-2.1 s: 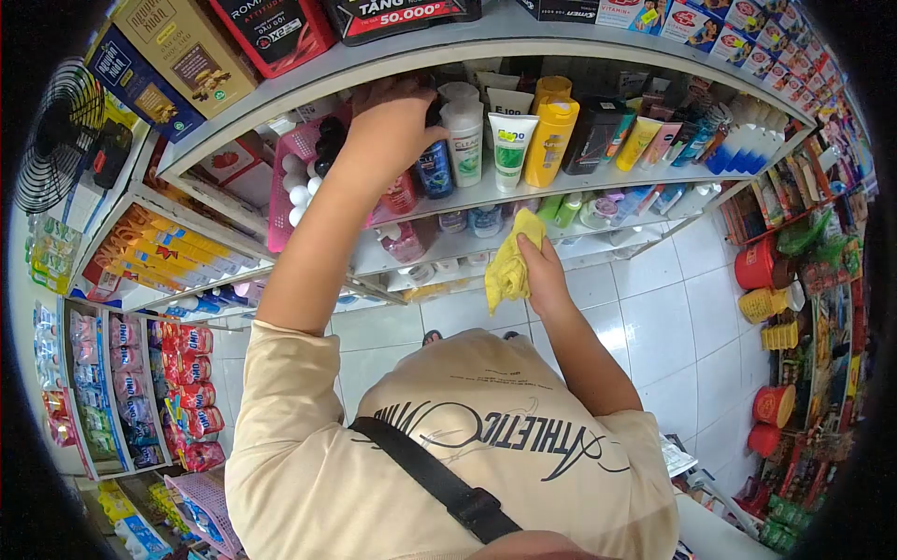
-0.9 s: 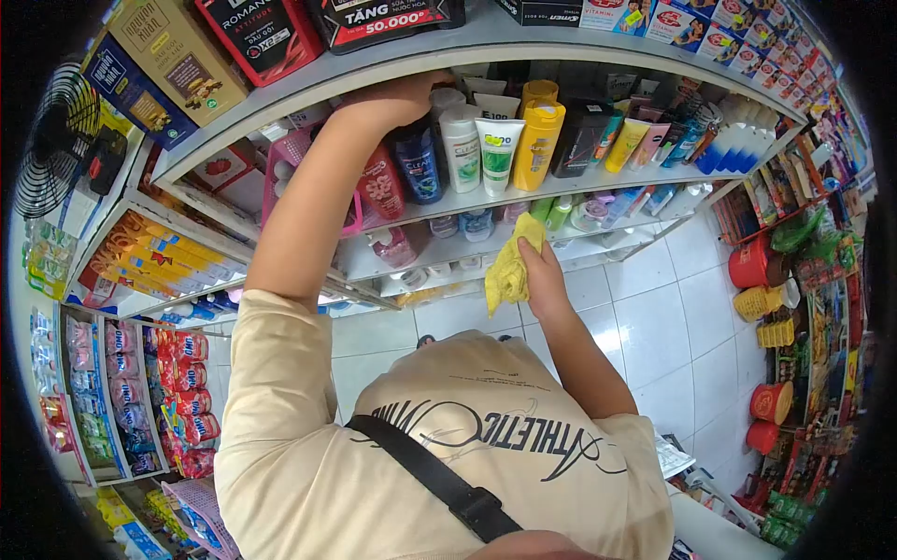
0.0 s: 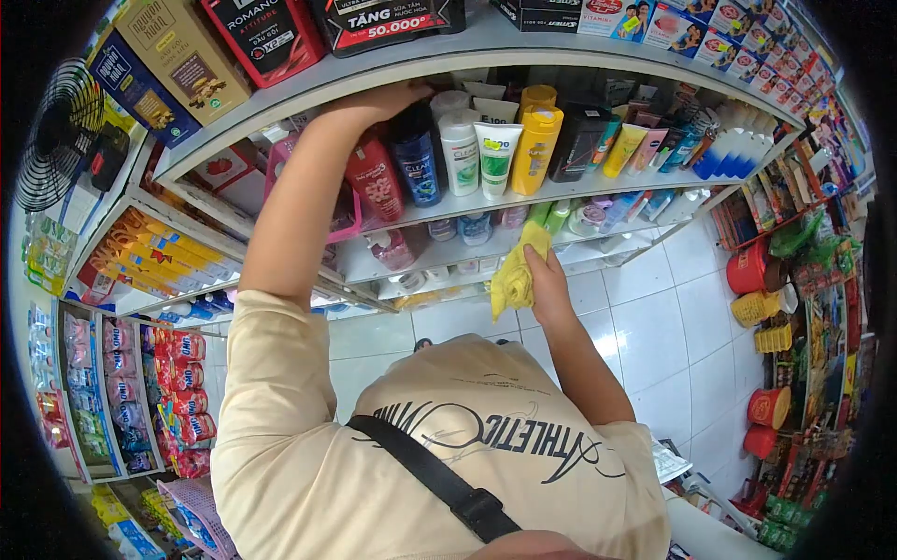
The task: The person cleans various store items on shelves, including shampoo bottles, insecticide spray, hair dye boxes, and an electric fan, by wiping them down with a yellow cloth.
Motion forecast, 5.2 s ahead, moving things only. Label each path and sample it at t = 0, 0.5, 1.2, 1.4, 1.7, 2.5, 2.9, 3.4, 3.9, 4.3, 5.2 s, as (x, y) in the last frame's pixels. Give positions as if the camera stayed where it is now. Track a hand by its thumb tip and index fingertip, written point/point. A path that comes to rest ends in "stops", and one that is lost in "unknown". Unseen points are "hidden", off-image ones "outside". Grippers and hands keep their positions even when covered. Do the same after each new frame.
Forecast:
yellow cloth: (516, 273) (508, 272) (503, 269) (499, 269) (492, 269) (553, 209) (484, 228) (494, 244) (473, 283) (520, 282) (563, 267)
red shampoo bottle with flower print: hidden (365, 117) (333, 127) (309, 132) (274, 142) (365, 186) (492, 216) (531, 222) (442, 294) (491, 258) (538, 253)
left hand: (423, 86)/(420, 66) (367, 126)/(358, 111) (301, 119)/(296, 102) (259, 127)/(256, 116) (220, 167)/(227, 160) (357, 270)/(355, 203) (453, 317)/(450, 238) (458, 317)/(471, 252) (437, 311)/(456, 291) (461, 279)/(447, 215) (505, 316)/(510, 249)

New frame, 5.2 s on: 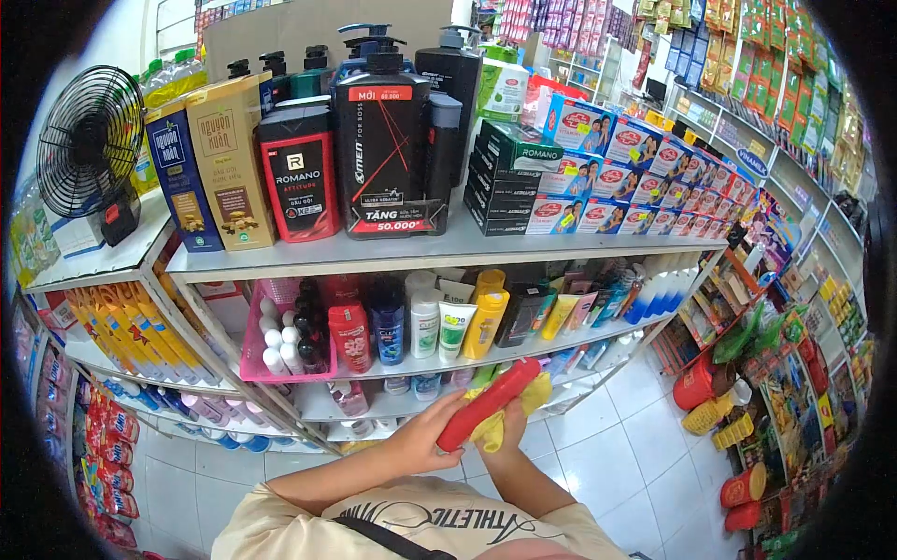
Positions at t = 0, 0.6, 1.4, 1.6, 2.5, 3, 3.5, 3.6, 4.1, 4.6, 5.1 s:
yellow cloth: (507, 413) (452, 408) (486, 419) (548, 383) (463, 442) (460, 445) (456, 427) (472, 424) (478, 396) (476, 406) (477, 409)
red shampoo bottle with flower print: (488, 403) (442, 443) (481, 393) (496, 400) (464, 373) (455, 383) (427, 384) (418, 389) (414, 417) (275, 301) (301, 290)
left hand: (462, 451)/(466, 401) (424, 468)/(432, 430) (462, 445)/(458, 395) (470, 457)/(472, 401) (454, 439)/(453, 378) (439, 421)/(436, 384) (440, 423)/(441, 385) (435, 428)/(434, 392) (414, 425)/(403, 389) (282, 312)/(267, 293) (308, 302)/(291, 282)
right hand: (513, 401)/(504, 376) (448, 417)/(456, 396) (506, 408)/(485, 382) (549, 382)/(538, 356) (447, 432)/(485, 371) (440, 446)/(484, 392) (449, 429)/(458, 391) (457, 424)/(474, 383) (474, 391)/(480, 367) (471, 402)/(475, 381) (472, 405)/(477, 384)

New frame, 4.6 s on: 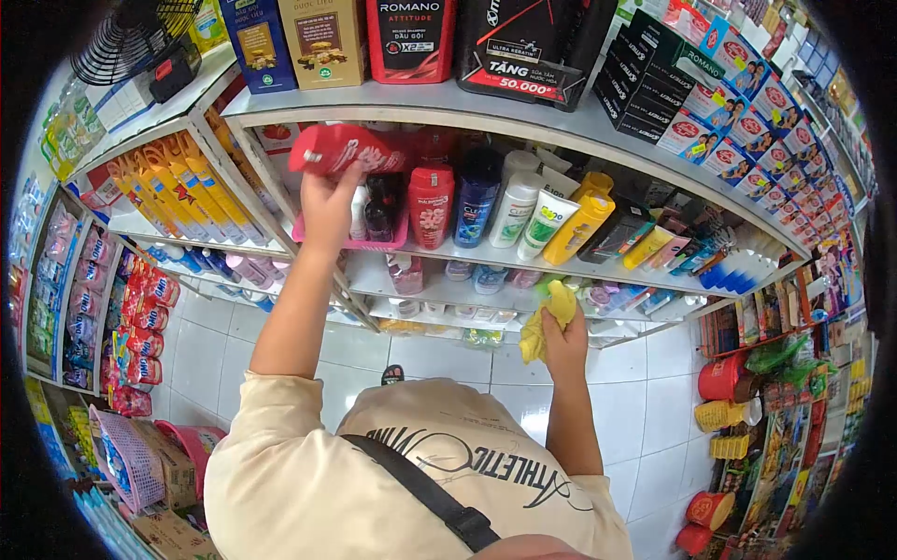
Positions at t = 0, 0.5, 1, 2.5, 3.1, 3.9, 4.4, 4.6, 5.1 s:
yellow cloth: (548, 318) (547, 322) (546, 325) (542, 331) (529, 322) (590, 273) (571, 292) (522, 312) (555, 323)
red shampoo bottle with flower print: (350, 151) (383, 146) (422, 147) (434, 150) stops
red shampoo bottle with flower print: hidden hidden hidden (398, 135) (377, 156) (522, 302) (515, 318) (494, 319) (537, 300)
left hand: (357, 165)/(343, 141) (389, 160)/(373, 135) (420, 152)/(413, 129) (360, 103)/(355, 84) (316, 181)/(332, 169) (482, 349)/(506, 289) (477, 344)/(512, 315) (476, 328)/(506, 310) (511, 324)/(523, 270)
right hand: (546, 312)/(555, 291) (544, 316)/(554, 294) (543, 319)/(553, 296) (540, 326)/(549, 301) (529, 316)/(537, 292) (559, 292)/(578, 254) (547, 313)/(552, 271) (497, 341)/(518, 283) (513, 345)/(536, 281)

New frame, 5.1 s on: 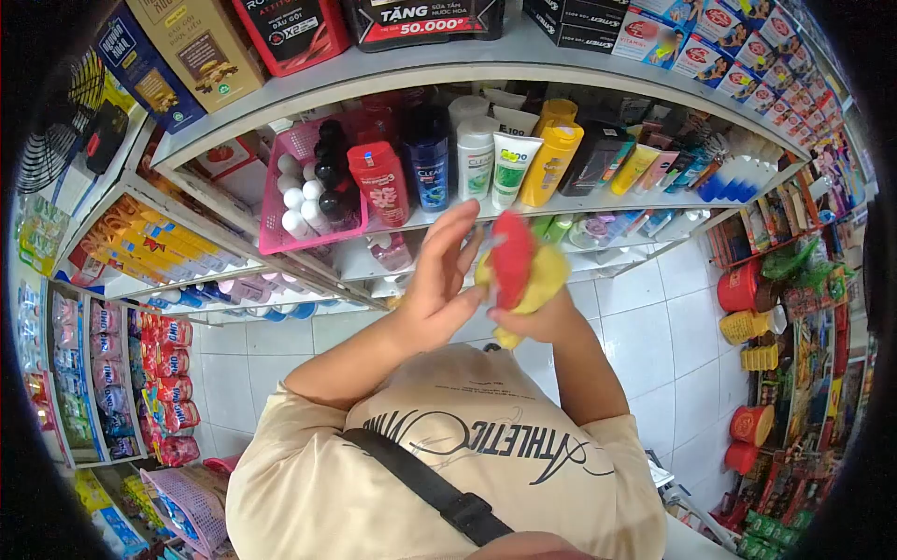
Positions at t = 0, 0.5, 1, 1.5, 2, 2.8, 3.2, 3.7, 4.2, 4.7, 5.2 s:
yellow cloth: (535, 280) (601, 268) (567, 247) (605, 253) (620, 276) (517, 319) (561, 248) (588, 269) (575, 269) (576, 283) (577, 288)
red shampoo bottle with flower print: (510, 259) (562, 251) (509, 297) (538, 285) (546, 287) (439, 266) (494, 316) (310, 224) (293, 154) (342, 120) (370, 122)
left hand: (483, 294)/(478, 232) (513, 307)/(520, 245) (480, 337)/(501, 289) (496, 349)/(510, 280) (482, 336)/(518, 292) (440, 294)/(437, 227) (497, 367)/(518, 321) (306, 251)/(262, 208) (295, 168)/(274, 149) (330, 124)/(314, 100) (352, 126)/(350, 104)
right hand: (493, 314)/(504, 238) (580, 260)/(609, 203) (543, 262)/(557, 219) (624, 241)/(637, 211) (600, 296)/(615, 210) (499, 302)/(509, 259) (553, 239)/(557, 215) (588, 247)/(593, 232) (573, 252)/(578, 237) (577, 263)/(577, 253) (582, 264)/(577, 257)

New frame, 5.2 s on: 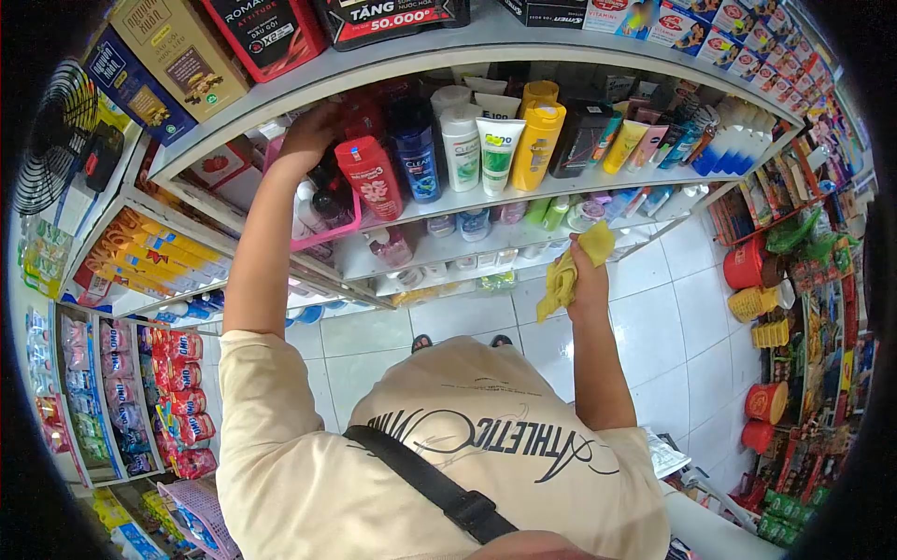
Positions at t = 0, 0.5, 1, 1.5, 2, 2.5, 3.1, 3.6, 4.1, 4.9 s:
yellow cloth: (573, 267) (575, 267) (583, 270) (572, 268) (546, 251) (469, 248) (554, 268) (465, 319) (439, 389) (396, 500)
red shampoo bottle with flower print: hidden hidden hidden hidden (314, 151) (511, 215) (518, 295) (466, 331) (416, 424) (348, 537)
left hand: (339, 125)/(336, 104) (346, 87)/(332, 62) (342, 68)/(329, 48) (256, 104)/(249, 93) (266, 199)/(281, 172) (461, 310)/(454, 238) (507, 317)/(511, 290) (481, 336)/(474, 317) (422, 435)/(412, 413) (347, 555)/(330, 540)
right hand: (576, 243)/(571, 236) (578, 244)/(573, 236) (586, 246)/(582, 238) (573, 247)/(570, 238) (555, 233)/(551, 216) (440, 314)/(442, 228) (548, 239)/(543, 223) (463, 309)/(454, 293) (413, 392)/(412, 382) (371, 475)/(358, 492)

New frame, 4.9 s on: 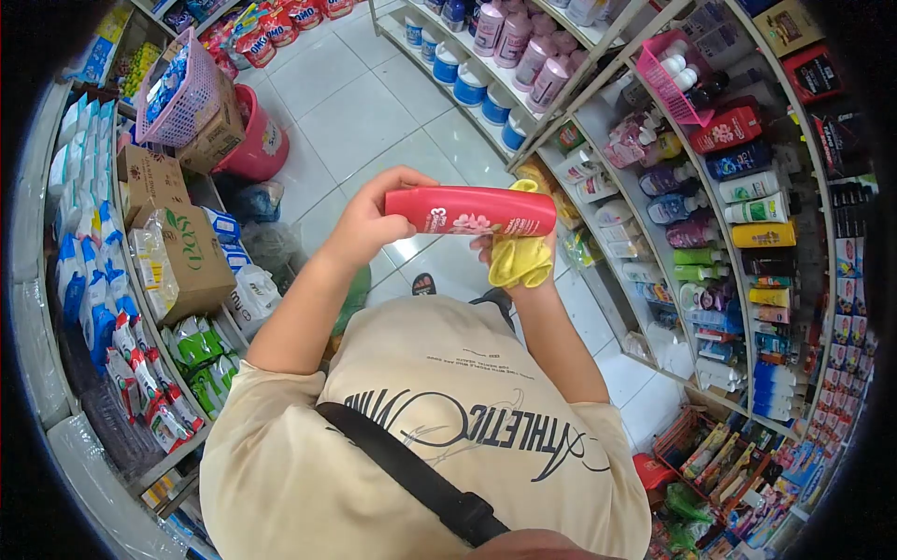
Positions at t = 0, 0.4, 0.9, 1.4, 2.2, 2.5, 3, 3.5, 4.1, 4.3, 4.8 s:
yellow cloth: (521, 249) (488, 277) (477, 268) (469, 241) (544, 235) (550, 237) (514, 244) (476, 228) (459, 224) (506, 206) (467, 253)
red shampoo bottle with flower print: (471, 211) (491, 234) (484, 249) (428, 228) (478, 261) (480, 270) (474, 241) (451, 217) (444, 183) (464, 232) (463, 187)
left hand: (417, 225)/(432, 190) (432, 234)/(453, 229) (428, 240)/(464, 261) (400, 201)/(424, 190) (454, 283)/(465, 261) (460, 301)/(483, 247) (453, 282)/(462, 226) (447, 267)/(436, 208) (381, 238)/(441, 191) (440, 284)/(456, 212) (423, 242)/(424, 179)
right hand: (550, 206)/(504, 201) (551, 238)/(502, 198) (517, 233)/(486, 196) (440, 270)/(463, 216) (563, 205)/(545, 203) (573, 217)/(549, 208) (530, 213)/(501, 197) (479, 203)/(474, 188) (457, 208)/(478, 170) (508, 186)/(505, 167) (454, 248)/(508, 178)

